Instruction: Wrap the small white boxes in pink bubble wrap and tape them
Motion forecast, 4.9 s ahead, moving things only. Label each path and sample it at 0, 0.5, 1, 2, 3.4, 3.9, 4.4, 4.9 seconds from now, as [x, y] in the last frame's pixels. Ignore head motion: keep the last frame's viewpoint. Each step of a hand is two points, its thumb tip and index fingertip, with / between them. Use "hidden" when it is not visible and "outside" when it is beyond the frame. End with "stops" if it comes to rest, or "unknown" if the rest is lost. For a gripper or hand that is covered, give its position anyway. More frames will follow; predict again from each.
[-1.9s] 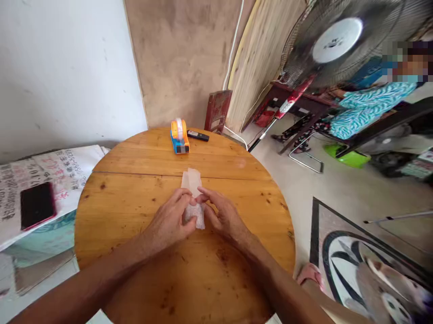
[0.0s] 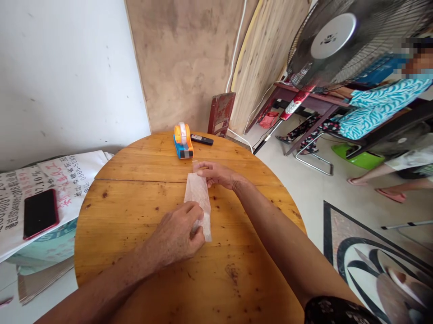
pink bubble wrap sheet: [199, 202] [199, 201] [201, 214] [203, 218] [197, 211] [200, 214] [197, 217] [193, 218]
left hand: [196, 228]/[200, 223] [195, 226]/[204, 216] [194, 224]/[192, 213] [198, 223]/[198, 220] [199, 208]/[195, 196] [200, 214]/[197, 194] [197, 206]/[194, 207] [193, 207]/[193, 204]
right hand: [196, 169]/[196, 172] [193, 178]/[194, 170] [205, 203]/[199, 187] [203, 212]/[203, 190] [201, 209]/[202, 182] [205, 193]/[204, 178] [203, 203]/[199, 192] [201, 207]/[193, 199]

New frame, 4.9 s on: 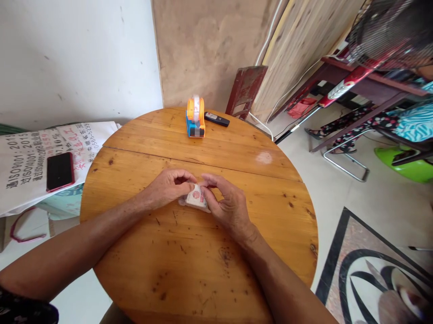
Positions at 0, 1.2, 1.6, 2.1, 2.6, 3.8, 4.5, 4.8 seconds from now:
right hand: [204, 187]/[197, 178] [205, 194]/[194, 187] [213, 198]/[206, 189] [205, 197]/[200, 198] [205, 190]/[201, 195] [216, 184]/[208, 178] [214, 196]/[211, 194] [204, 204]/[199, 194]

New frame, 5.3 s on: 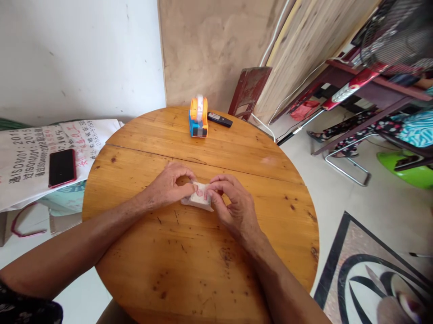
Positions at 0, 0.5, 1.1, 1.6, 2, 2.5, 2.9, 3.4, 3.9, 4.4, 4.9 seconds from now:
pink bubble wrap sheet: [199, 195] [202, 202] [201, 204] [197, 214] [205, 189] [206, 189] [206, 187] [204, 181] [203, 184] [203, 188] [200, 195]
small white box with red logo: [200, 194] [200, 212] [197, 224] [192, 235] [202, 203] stops
left hand: [195, 187]/[195, 184] [205, 205]/[209, 174] [200, 186]/[196, 191] [202, 181]/[198, 187] [193, 164]/[188, 170] [203, 189]/[189, 183] [187, 171]/[182, 171] [175, 156]/[171, 150] unknown
right hand: [211, 190]/[207, 193] [230, 175]/[228, 177] [224, 178]/[224, 187] [202, 188]/[206, 196] [231, 169]/[225, 179] [226, 168]/[214, 168] [232, 166]/[228, 172] [236, 168]/[237, 168] [236, 168]/[237, 168] [234, 169]/[236, 166] [241, 172]/[243, 164]

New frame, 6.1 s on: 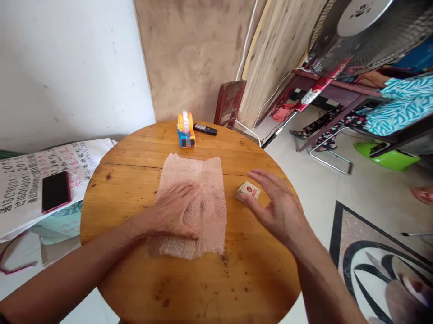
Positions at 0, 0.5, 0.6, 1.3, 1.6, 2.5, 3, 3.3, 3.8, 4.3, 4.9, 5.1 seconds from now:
pink bubble wrap sheet: [189, 205] [188, 203] [189, 203] [188, 201] [183, 202] [183, 202] [183, 202] [183, 202] [184, 202] [183, 196] [185, 184] [184, 184]
small white box with red logo: [248, 193] [248, 193] [248, 193] [251, 190] [198, 202] [187, 201] stops
left hand: [197, 238]/[201, 187] [193, 233]/[199, 183] [192, 232]/[199, 183] [187, 234]/[198, 187] [181, 212]/[195, 179] [171, 198]/[190, 176] [171, 197]/[191, 176] [174, 195]/[190, 173] [169, 250]/[175, 237] [177, 219]/[181, 221] [185, 198]/[180, 203] [185, 197]/[178, 204]
right hand: [238, 195]/[237, 176] [215, 228]/[204, 194] [216, 227]/[205, 194] [239, 196]/[244, 188] [195, 215]/[187, 197] [191, 213]/[184, 185] [193, 210]/[186, 191] [192, 211]/[185, 189] [190, 211]/[185, 191] [193, 203]/[186, 192] [193, 199]/[199, 199] [194, 198]/[200, 200]

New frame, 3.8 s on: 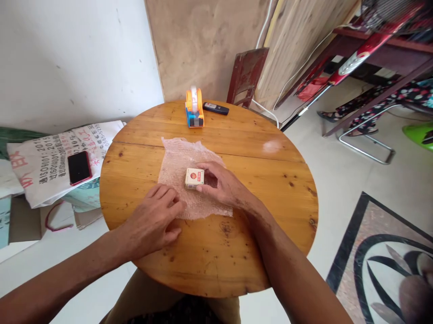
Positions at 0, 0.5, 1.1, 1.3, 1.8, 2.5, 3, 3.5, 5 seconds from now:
pink bubble wrap sheet: [192, 180] [191, 173] [193, 162] [192, 162] [200, 165] [201, 164] [197, 165] [196, 166] [207, 166]
left hand: [176, 220]/[183, 209] [185, 194]/[188, 196] [193, 175]/[188, 180] [193, 175]/[186, 181] [195, 178]/[191, 183] [197, 178]/[194, 174] [179, 177]/[181, 170] [170, 178]/[166, 168] [197, 185]/[202, 185]
right hand: [197, 188]/[193, 169] [200, 180]/[194, 170] [201, 176]/[206, 177] [201, 176]/[208, 179] [203, 180]/[211, 183] [208, 180]/[199, 179] [197, 188]/[198, 184] [199, 185]/[191, 183] [206, 191]/[200, 178]

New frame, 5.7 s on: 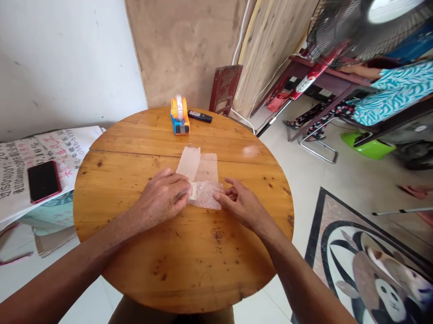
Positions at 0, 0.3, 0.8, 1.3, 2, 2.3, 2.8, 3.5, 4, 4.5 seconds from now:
pink bubble wrap sheet: [200, 178] [199, 178] [194, 176] [190, 174] [194, 176] stops
left hand: [185, 192]/[190, 192] [185, 193]/[191, 191] [190, 195]/[194, 194] [188, 195]/[192, 190] [189, 195]/[189, 182] [188, 196]/[195, 173] [190, 196]/[198, 177] stops
right hand: [215, 193]/[220, 180] [207, 189]/[216, 167] [197, 184]/[205, 160] [196, 188]/[199, 166] [205, 193]/[203, 169] [206, 164]/[211, 155] [199, 151]/[204, 145] [194, 159]/[199, 158] [192, 152]/[197, 157] [193, 150]/[196, 155]

